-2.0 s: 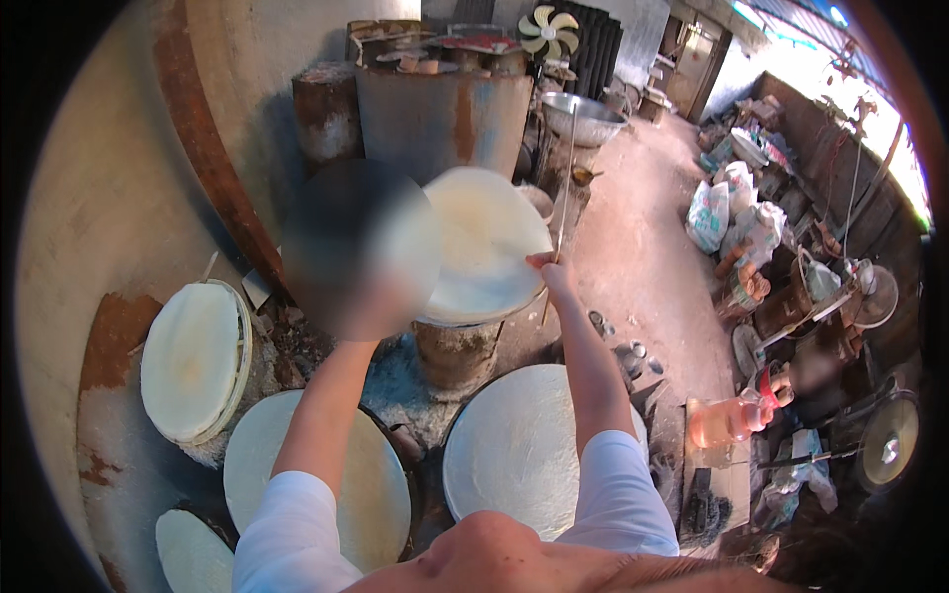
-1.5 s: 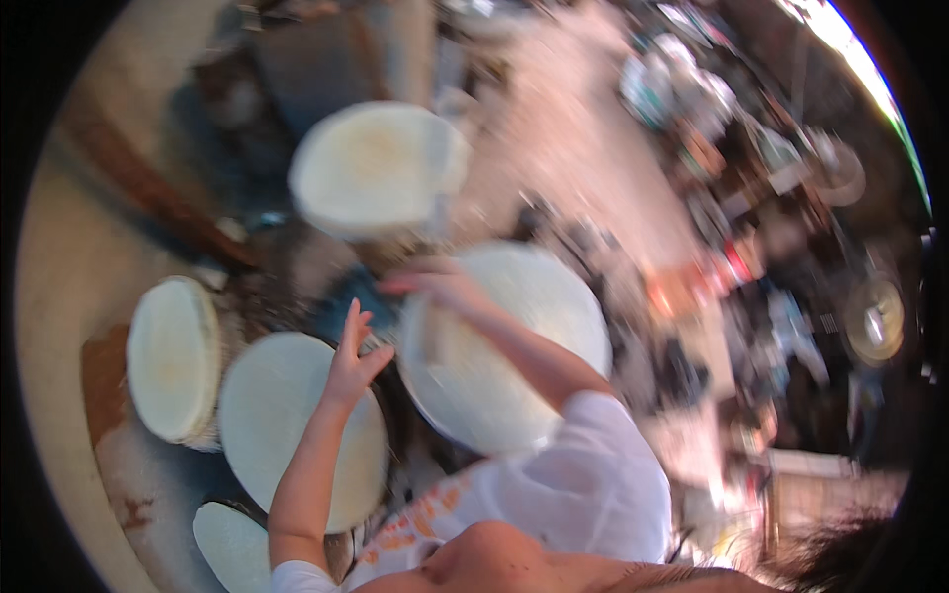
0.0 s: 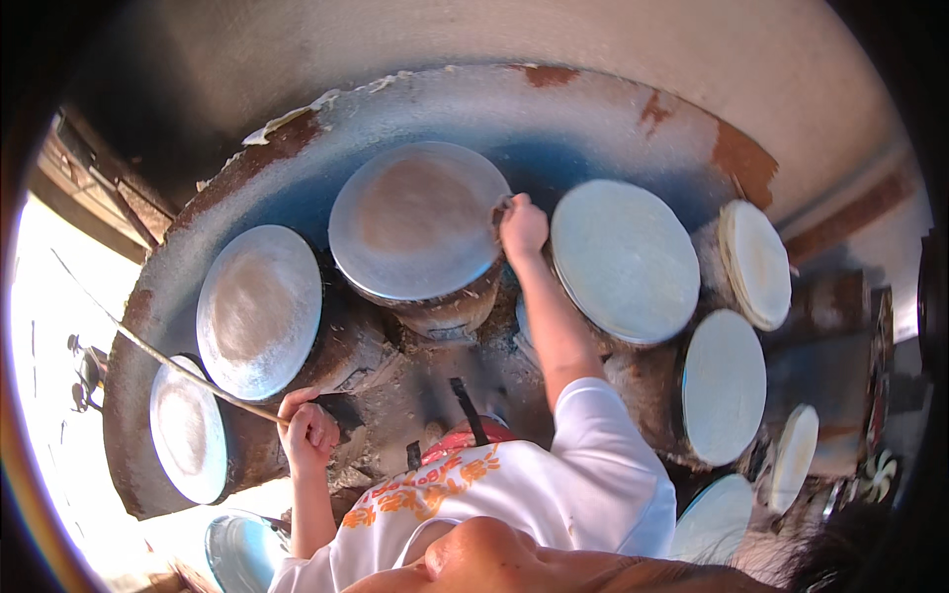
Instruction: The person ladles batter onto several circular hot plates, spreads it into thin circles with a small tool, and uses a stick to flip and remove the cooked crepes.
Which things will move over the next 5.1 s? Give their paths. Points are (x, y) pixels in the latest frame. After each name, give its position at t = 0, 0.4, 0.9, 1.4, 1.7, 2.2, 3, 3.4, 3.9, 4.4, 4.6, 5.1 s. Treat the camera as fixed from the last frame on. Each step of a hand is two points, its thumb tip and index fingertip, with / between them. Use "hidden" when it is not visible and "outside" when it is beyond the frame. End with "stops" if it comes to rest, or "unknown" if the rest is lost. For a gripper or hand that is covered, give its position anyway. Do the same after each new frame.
long flat wooden spreader stick: (156, 356) (174, 360) (178, 368) (127, 473) (153, 520) (151, 534) outside (157, 565) (310, 546) (645, 496) (632, 469) (290, 504)
dark wiping rag: (501, 216) (369, 169) (375, 280) (296, 249) (205, 300) (206, 386) (219, 501) (239, 481) (543, 566) hidden hidden hidden
metal ladle: hidden hidden hidden (275, 535) (275, 535) (275, 535) (275, 535) (275, 535) hidden hidden hidden (279, 554)
left hand: (304, 406)/(313, 392) (313, 381)/(316, 367) (302, 380)/(305, 364) (221, 462)/(222, 452) (226, 493)/(223, 482) (212, 519)/(210, 510) (221, 561)/(217, 552) (222, 555)/(220, 548) (397, 568)/(414, 566) (587, 581)/(591, 577) (566, 568)/(555, 566) (264, 516)/(272, 515)
right hand: (510, 206)/(515, 207) (371, 167)/(367, 165) (386, 287)/(381, 285) (295, 237)/(297, 234) (205, 296)/(204, 296) (217, 395)/(212, 396) (227, 497)/(226, 501) (246, 478)/(240, 476) (544, 568)/(551, 554) outside (613, 558)/(614, 551) (370, 516)/(354, 500)

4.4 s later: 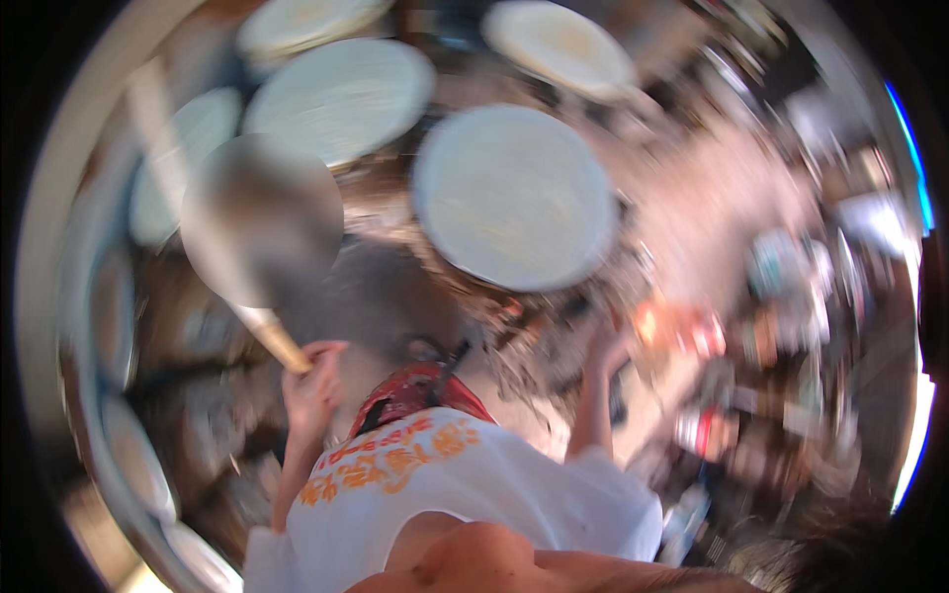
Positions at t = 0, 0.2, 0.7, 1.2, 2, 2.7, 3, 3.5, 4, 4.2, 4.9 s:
long flat wooden spreader stick: (211, 245) (275, 231) (225, 506) (279, 554) outside outside (254, 582) (131, 413) (155, 266) (141, 244) (126, 242)
metal ladle: hidden hidden (304, 561) (325, 559) outside outside outside (65, 472) (91, 268) (100, 259) (88, 307)
left hand: (332, 352)/(342, 346) (347, 358)/(350, 366) (275, 545)/(286, 541) (337, 545)/(336, 548) outside outside outside (79, 461)/(88, 472) (100, 270)/(103, 273) (112, 258)/(110, 249) (109, 317)/(99, 307)
right hand: (601, 311)/(611, 310) (370, 307)/(366, 300) (239, 460)/(230, 460) (268, 542)/(269, 536) (263, 585)/(270, 588) (270, 582)/(276, 586) (258, 567)/(262, 572) (181, 426)/(167, 413) (162, 292)/(163, 272) (164, 275)/(152, 257) (155, 267)/(142, 258)

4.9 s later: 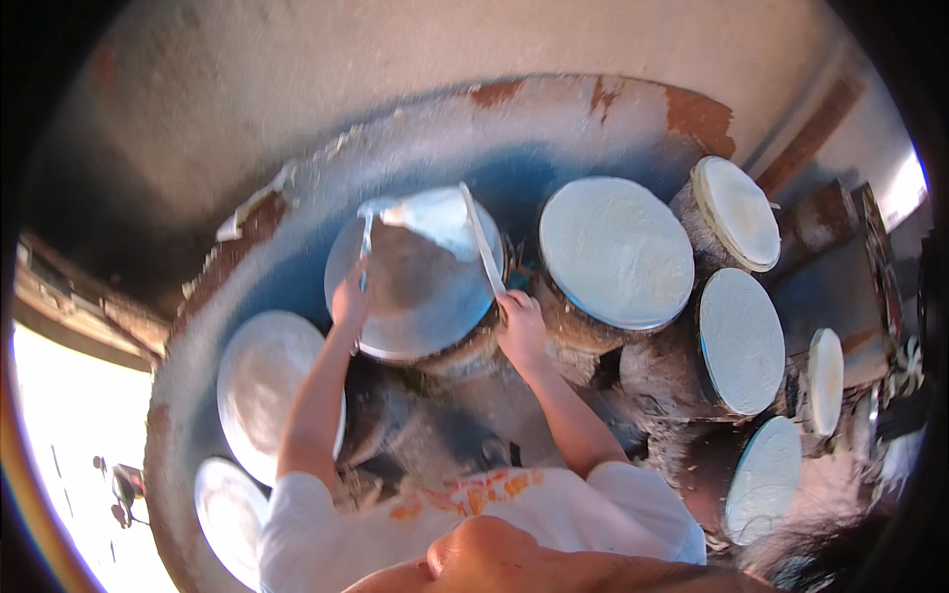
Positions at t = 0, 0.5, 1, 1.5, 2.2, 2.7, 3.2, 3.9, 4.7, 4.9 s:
long flat wooden spreader stick: (486, 255) (458, 233) (463, 204) (443, 219) (403, 273) (428, 253) (441, 303) (383, 374) (483, 329) (473, 311)
metal ladle: (365, 249) (377, 266) (365, 302) (335, 288) (351, 341) (350, 366) (389, 399) (295, 400) (308, 403) (333, 370)
left hand: (373, 280)/(365, 255) (393, 289)/(380, 266) (391, 321)/(369, 311) (372, 331)/(344, 314) (394, 367)/(358, 361) (392, 393)/(356, 382) (421, 422)/(387, 405) (318, 436)/(301, 398) (344, 452)/(314, 408) (366, 428)/(335, 385)
right hand: (505, 320)/(499, 296) (483, 281)/(473, 260) (511, 238)/(493, 227) (486, 230)/(466, 229) (465, 264)/(443, 267) (483, 240)/(458, 240) (502, 288)/(481, 289) (386, 390)/(386, 382) (494, 354)/(492, 340) (481, 348)/(479, 331)

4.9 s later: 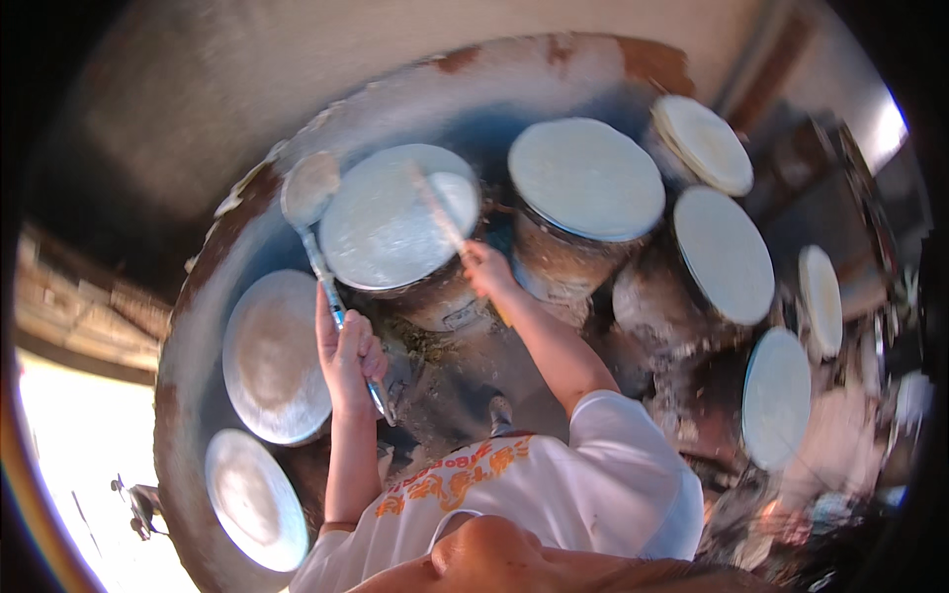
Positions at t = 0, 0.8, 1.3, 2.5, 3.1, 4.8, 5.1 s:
long flat wooden spreader stick: (454, 237) (479, 205) (444, 277) (330, 323) (306, 308) (244, 302) (257, 339)
metal ladle: (320, 267) (377, 226) (403, 265) (271, 327) (238, 351) (270, 415) (292, 418)
left hand: (352, 320)/(323, 287) (370, 233)/(369, 248) (413, 265)/(409, 269) (283, 337)/(267, 320) (258, 372)/(240, 353) (319, 434)/(286, 429) (343, 438)/(311, 434)
right hand: (464, 271)/(462, 257) (512, 241)/(507, 232) (461, 304)/(457, 291) (354, 353)/(344, 337) (351, 344)/(337, 333) (286, 292)/(272, 300) (291, 308)/(283, 317)

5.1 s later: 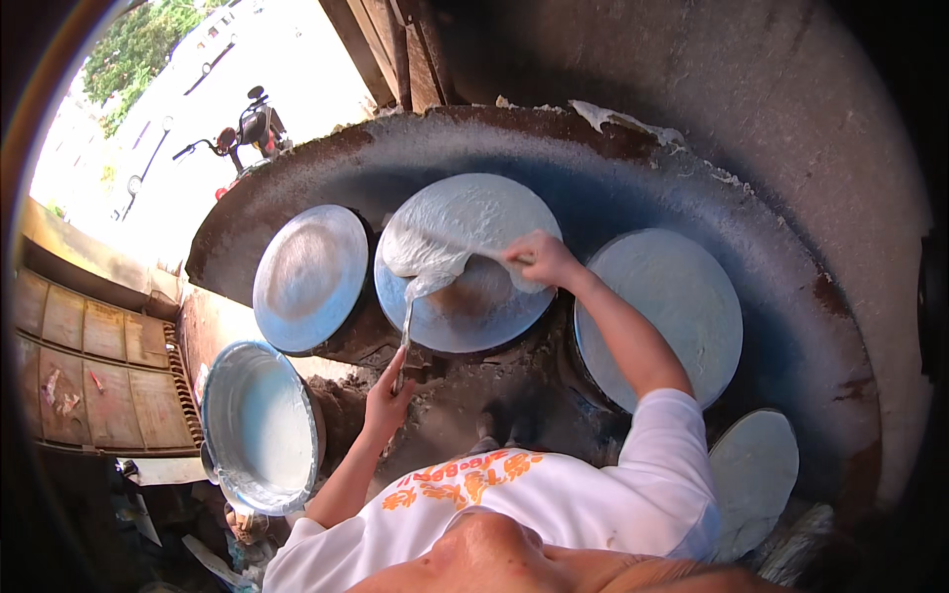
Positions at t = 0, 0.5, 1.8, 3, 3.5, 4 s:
long flat wooden spreader stick: (467, 249) (435, 271) (421, 362) (531, 311) (509, 293) (510, 300)
metal ladle: (408, 326) (392, 356) (250, 349) (378, 315) (439, 268) (418, 274)
left hand: (413, 389)/(402, 352) (405, 415)/(390, 379) (277, 415)/(263, 371) (383, 387)/(377, 334) (429, 293)/(442, 258) (419, 270)/(404, 285)
right hand: (517, 273)/(503, 269) (517, 276)/(495, 265) (413, 386)/(425, 374) (542, 358)/(541, 344) (533, 343)/(537, 324) (535, 364)/(538, 345)

